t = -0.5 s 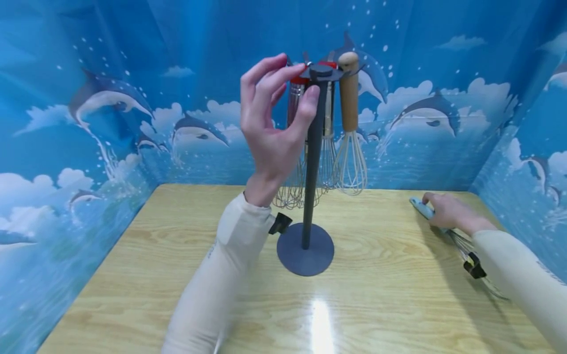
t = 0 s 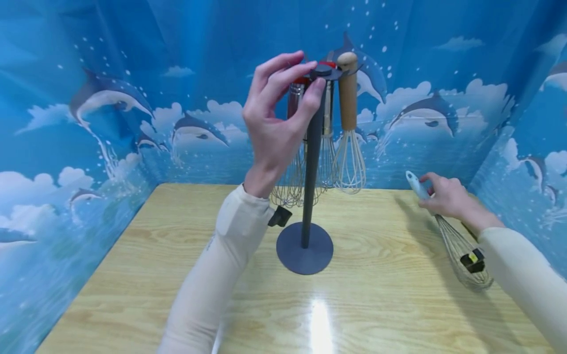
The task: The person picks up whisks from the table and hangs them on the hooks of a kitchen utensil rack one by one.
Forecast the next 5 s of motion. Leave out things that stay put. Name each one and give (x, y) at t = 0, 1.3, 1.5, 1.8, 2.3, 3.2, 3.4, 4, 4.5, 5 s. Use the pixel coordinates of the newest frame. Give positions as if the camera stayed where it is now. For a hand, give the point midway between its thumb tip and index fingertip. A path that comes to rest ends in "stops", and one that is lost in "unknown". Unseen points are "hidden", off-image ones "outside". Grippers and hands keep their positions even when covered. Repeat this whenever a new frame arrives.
light blue handled whisk: (440, 218) (411, 173) (409, 169) (402, 162) (385, 151) (371, 141) (369, 140) (357, 141) (340, 137) (340, 137)
black rotating utensil rack: (311, 167) (312, 167) (312, 168) (313, 169) (313, 172) (315, 173) (314, 173) (315, 174) (314, 173) (314, 181)
left hand: (315, 77) (322, 76) (323, 76) (326, 76) (330, 77) (329, 80) (329, 81) (329, 78) (329, 76) (335, 76)
right hand: (420, 192) (419, 143) (420, 138) (413, 131) (395, 114) (375, 102) (374, 100) (360, 106) (363, 119) (413, 128)

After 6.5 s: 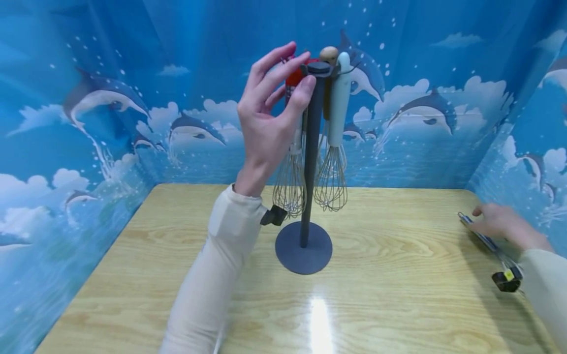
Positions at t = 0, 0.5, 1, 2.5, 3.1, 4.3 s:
small steel whisk: hidden hidden hidden (396, 139) (379, 127) (349, 134)
left hand: (306, 72) (315, 70) (318, 70) (324, 72) stops

